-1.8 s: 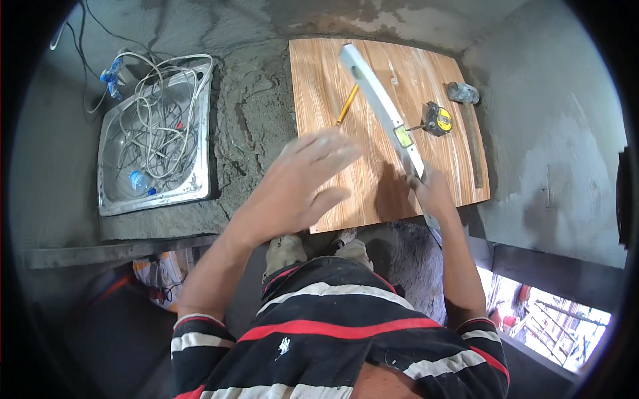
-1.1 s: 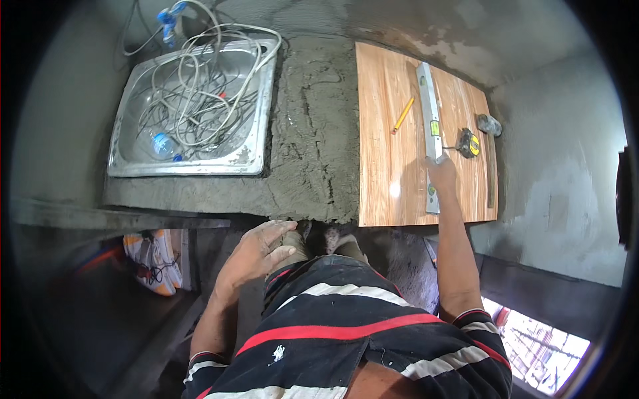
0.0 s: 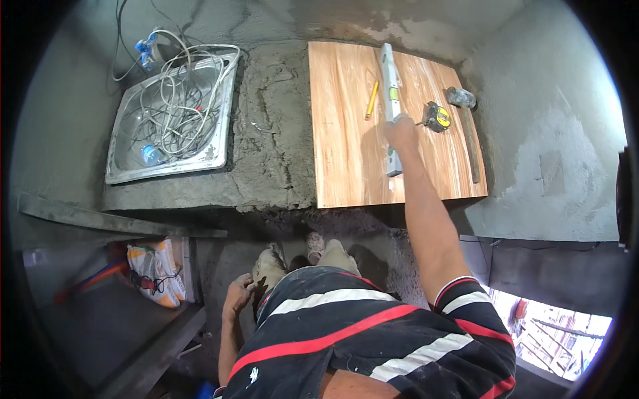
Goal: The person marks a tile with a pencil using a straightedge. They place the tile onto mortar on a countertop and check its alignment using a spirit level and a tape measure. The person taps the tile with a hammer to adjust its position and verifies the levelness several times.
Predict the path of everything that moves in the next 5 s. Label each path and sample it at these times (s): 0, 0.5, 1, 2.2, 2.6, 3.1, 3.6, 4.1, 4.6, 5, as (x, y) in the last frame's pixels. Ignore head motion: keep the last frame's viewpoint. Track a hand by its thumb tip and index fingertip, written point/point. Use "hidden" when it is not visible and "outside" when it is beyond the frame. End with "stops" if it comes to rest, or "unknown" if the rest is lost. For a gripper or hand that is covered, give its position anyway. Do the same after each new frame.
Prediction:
left hand: (253, 285)/(251, 276) (229, 308)/(223, 303) (226, 299)/(224, 297) (251, 306)/(256, 307) (247, 324)/(248, 325) (229, 301)/(227, 300) (237, 304)/(235, 303) (228, 301)/(227, 299) (235, 297)/(233, 296) (238, 296)/(236, 295)
right hand: (390, 121)/(398, 122) (368, 105)/(383, 96) (255, 244)/(256, 234) (355, 254)/(355, 252) (364, 255)/(368, 255) (345, 253)/(348, 253) (349, 260)/(350, 259) (343, 258)/(345, 255) (357, 261)/(356, 261) (354, 258)/(352, 260)

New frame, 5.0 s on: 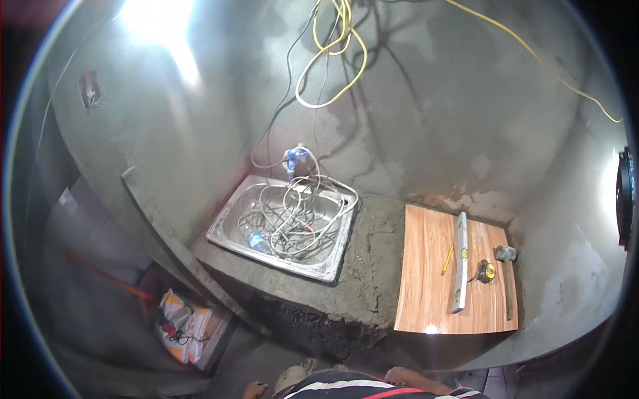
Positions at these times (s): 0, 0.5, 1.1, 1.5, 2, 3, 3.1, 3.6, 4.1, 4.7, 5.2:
left hand: (268, 386)/(265, 385) (266, 378)/(260, 376) (263, 385)/(261, 383) (259, 382)/(258, 378) (267, 377)/(264, 375) (273, 382)/(268, 380) (273, 387)/(268, 385) (270, 397)/(264, 396) outside outside outside
right hand: (390, 384)/(388, 385) (392, 383)/(392, 383) (381, 384)/(383, 384) (380, 377)/(379, 377) (460, 293)/(472, 287) (468, 284)/(477, 286) (474, 274)/(479, 274) (424, 252)/(420, 247) (321, 259)/(316, 253) (192, 355)/(191, 353) (195, 359)/(194, 361)

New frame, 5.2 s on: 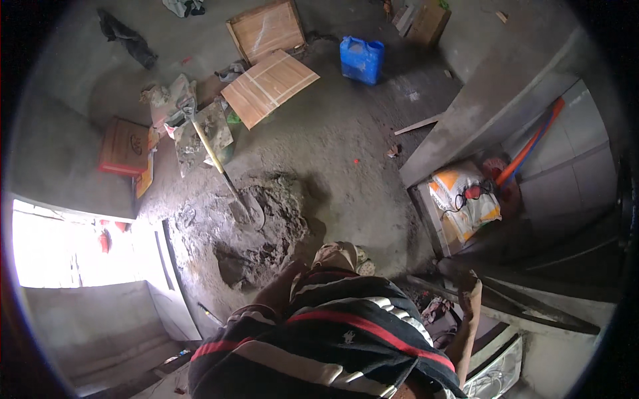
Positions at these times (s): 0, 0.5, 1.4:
left hand: (309, 267)/(303, 264) (317, 250)/(310, 244) (292, 246)/(288, 247)
right hand: (461, 280)/(459, 272) (446, 279)/(443, 271) (400, 185)/(401, 183)

